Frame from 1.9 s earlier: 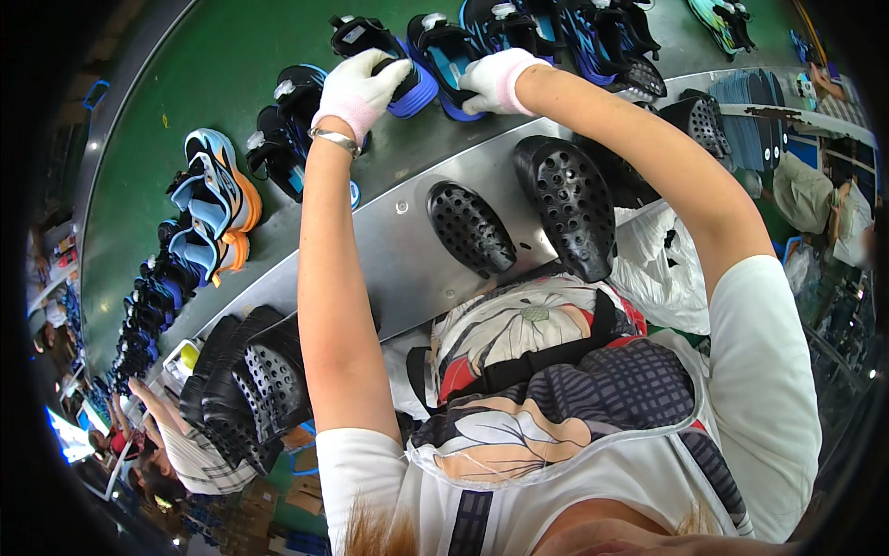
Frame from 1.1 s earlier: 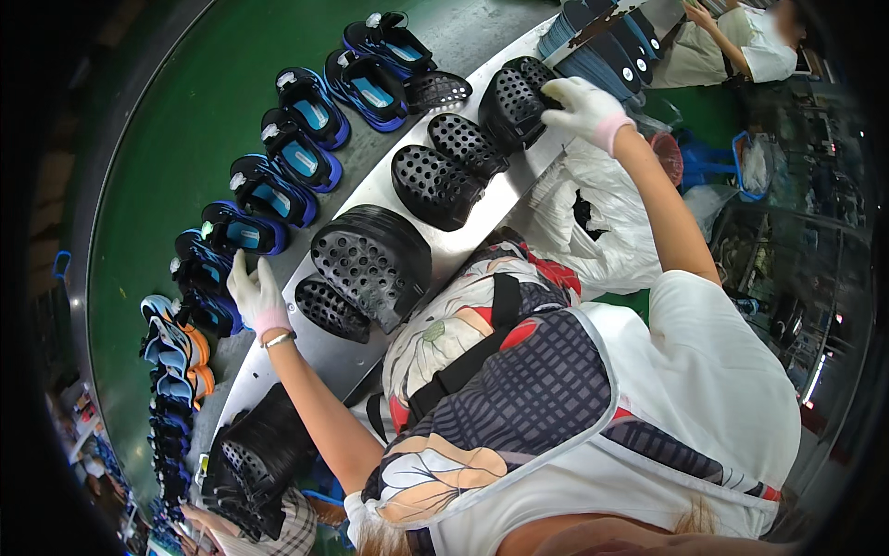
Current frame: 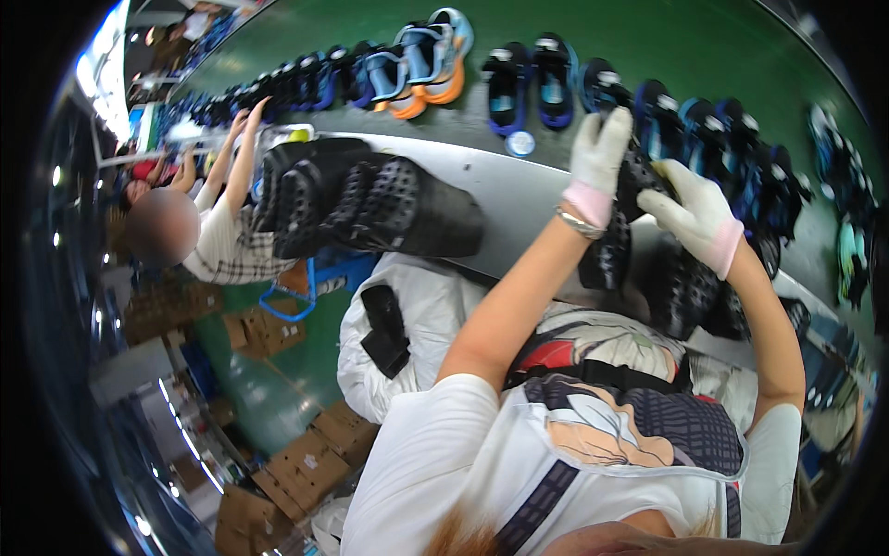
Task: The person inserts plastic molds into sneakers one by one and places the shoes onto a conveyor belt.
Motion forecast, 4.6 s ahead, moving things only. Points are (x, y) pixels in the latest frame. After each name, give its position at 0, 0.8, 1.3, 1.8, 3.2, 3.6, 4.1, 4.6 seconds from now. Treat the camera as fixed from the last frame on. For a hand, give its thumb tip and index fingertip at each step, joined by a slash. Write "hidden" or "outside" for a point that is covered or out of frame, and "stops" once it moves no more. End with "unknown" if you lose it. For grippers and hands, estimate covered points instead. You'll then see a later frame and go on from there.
black and blue sneaker: (604, 90) (602, 86) (582, 82) (568, 95) stops
black perforated plastic mold: (636, 178) (612, 89) hidden hidden hidden hidden hidden hidden
black perforated plastic mold: (765, 250) (765, 250) (765, 250) (765, 250) (635, 165) (634, 160) (633, 154) (629, 148)
left hand: (619, 112)/(627, 130) (616, 163)/(610, 137) (605, 143)/(594, 136) (577, 138)/(572, 112) (632, 145)/(655, 153) (634, 135)/(645, 142) (627, 133)/(640, 135) (623, 132)/(634, 133)
right hand: (645, 200)/(653, 178) (613, 120)/(613, 107) (592, 112)/(593, 104) (785, 274)/(786, 267) (660, 219)/(689, 206) (647, 187)/(671, 190) (638, 181)/(664, 186) (633, 170)/(652, 178)

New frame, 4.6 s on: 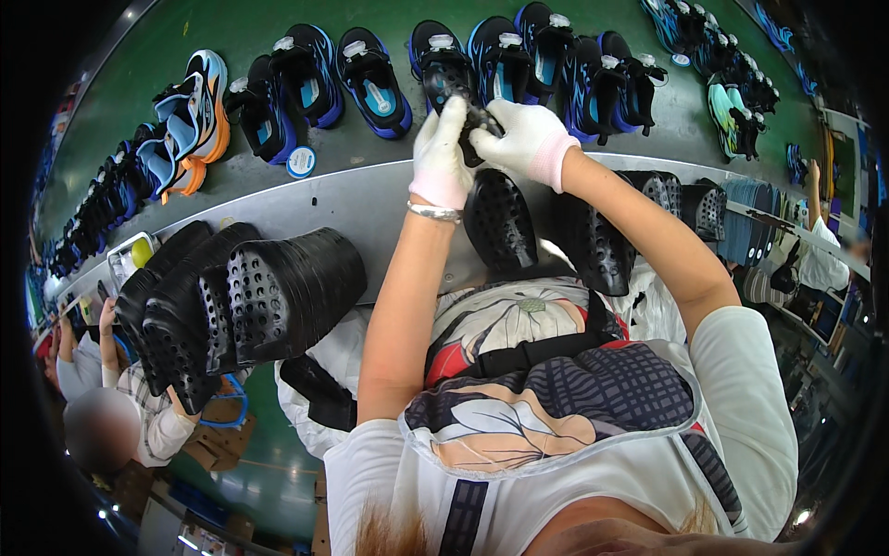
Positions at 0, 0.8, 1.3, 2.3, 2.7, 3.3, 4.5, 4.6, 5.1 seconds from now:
black and blue sneaker: (440, 67) (441, 68) (437, 69) (368, 68) stops
black and blue sneaker: (499, 63) (499, 63) (499, 63) (499, 63) (462, 72) (461, 68) (443, 55) stops
black perforated plastic mold: (463, 108) (471, 88) hidden hidden hidden hidden hidden hidden hidden
black perforated plastic mold: hidden hidden hidden hidden (701, 208) (687, 202) (488, 89) (482, 78) hidden
left hand: (452, 99)/(465, 94) (472, 123)/(464, 109) (471, 121)/(459, 113) (468, 107)/(454, 76) (476, 107)/(456, 92) (450, 131)/(434, 112) (477, 111)/(477, 97) (476, 121)/(473, 97) (485, 114)/(474, 102)
right hand: (476, 135)/(499, 133) (479, 87)/(498, 95) (446, 89)/(457, 88) (579, 58)/(574, 52) (723, 215)/(718, 213) (685, 232)/(696, 213) (506, 103)/(534, 106) (502, 90)/(533, 93) (467, 78)/(469, 77)

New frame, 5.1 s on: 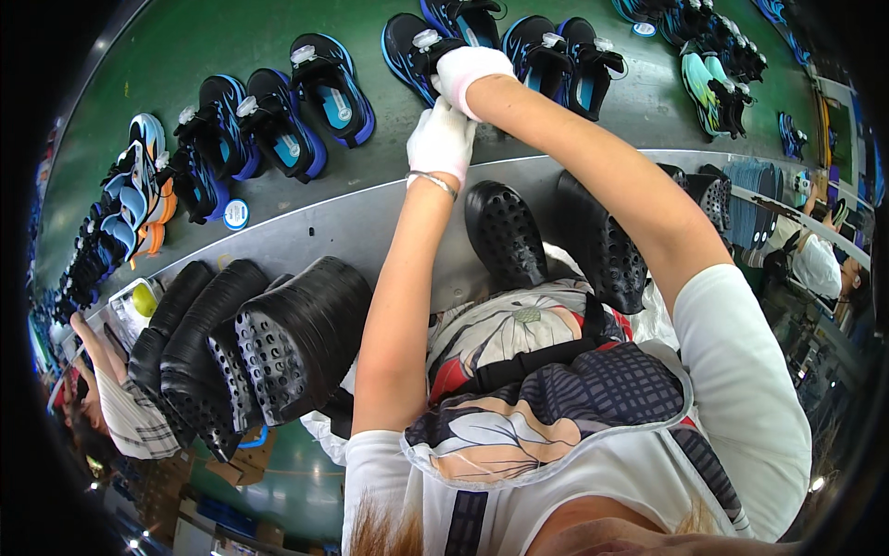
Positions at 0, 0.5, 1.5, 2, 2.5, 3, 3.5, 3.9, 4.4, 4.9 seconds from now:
black and blue sneaker: (420, 60) (399, 55) (359, 81) stops
black and blue sneaker: (464, 19) (464, 19) (464, 19) (464, 19) (464, 19) (401, 25) (402, 29) (397, 30) (391, 21) (363, 55)
black and blue sneaker: (536, 58) (536, 58) (536, 58) (536, 58) (536, 58) (536, 58) (536, 58) (536, 58) (536, 58) (469, 70)
black perforated plastic mold: hidden hidden (704, 191) (622, 161) (463, 127) (442, 59) (415, 41) hidden hidden hidden
left hand: (472, 123)/(459, 109) (461, 114)/(452, 104) (449, 165)/(440, 135) (610, 155)/(589, 122) (447, 115)/(467, 102) (430, 78)/(424, 64) (433, 84)/(428, 75) (433, 82)/(424, 82) (426, 88)/(413, 78) (456, 117)/(446, 102)
right hand: (448, 85)/(449, 81) (439, 78)/(436, 73) (708, 222)/(708, 209) (669, 205)/(669, 183) (489, 154)/(508, 135) (470, 61)/(489, 66) (420, 40)/(443, 36) (416, 54)/(413, 46) (393, 45)/(407, 41) (719, 173)/(710, 168)

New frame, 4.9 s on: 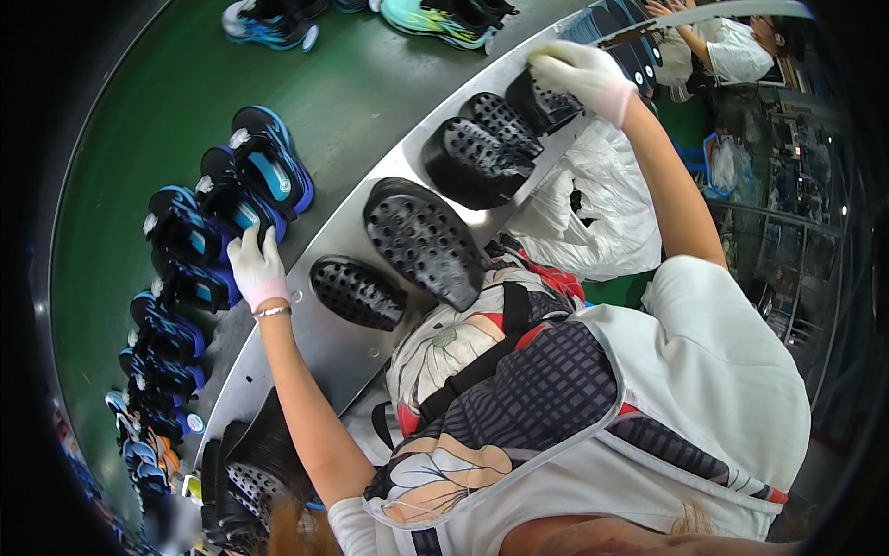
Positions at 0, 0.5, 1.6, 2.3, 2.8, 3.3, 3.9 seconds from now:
black and blue sneaker: (239, 195) (232, 194) (232, 194) (224, 194) (230, 190) (229, 202) (217, 226)
black perforated plastic mold: (549, 95) (539, 94) (262, 280) (228, 204) hidden hidden hidden
left hand: (268, 231)/(254, 225) (270, 236)/(243, 223) (197, 287)/(214, 252) (279, 228)/(261, 213) (282, 208)/(274, 214) (272, 224)/(252, 213) (261, 263)/(239, 246)
right hand: (535, 62)/(527, 61) (556, 122)/(551, 91) (286, 293)/(286, 244) (240, 199)/(250, 184) (243, 203)/(244, 194) (293, 161)/(291, 145) (589, 98)/(581, 84)

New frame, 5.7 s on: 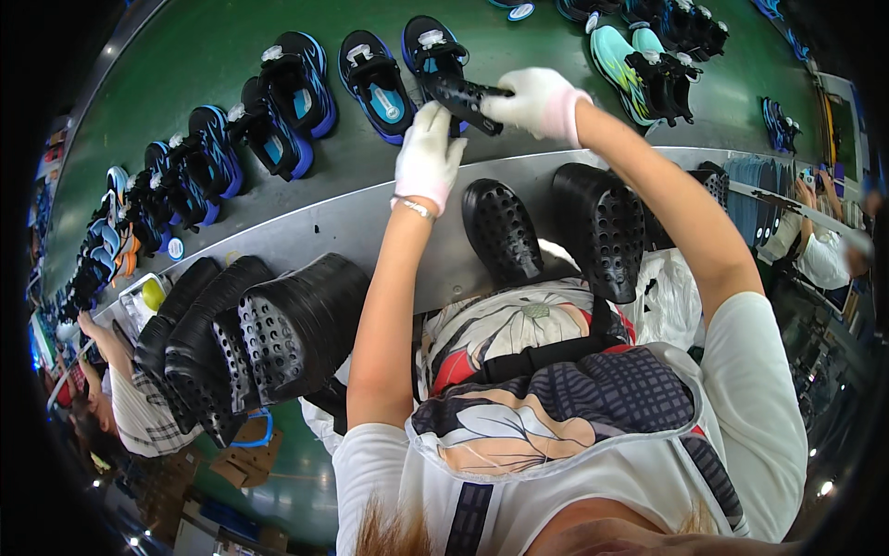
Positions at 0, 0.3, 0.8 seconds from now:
black perforated plastic mold: (465, 100) (453, 74) (449, 69)
left hand: (461, 134)/(448, 106) (473, 113)/(468, 101) (468, 113)/(465, 98)
right hand: (486, 108)/(510, 106) (469, 77)/(496, 76) (458, 70)/(488, 70)

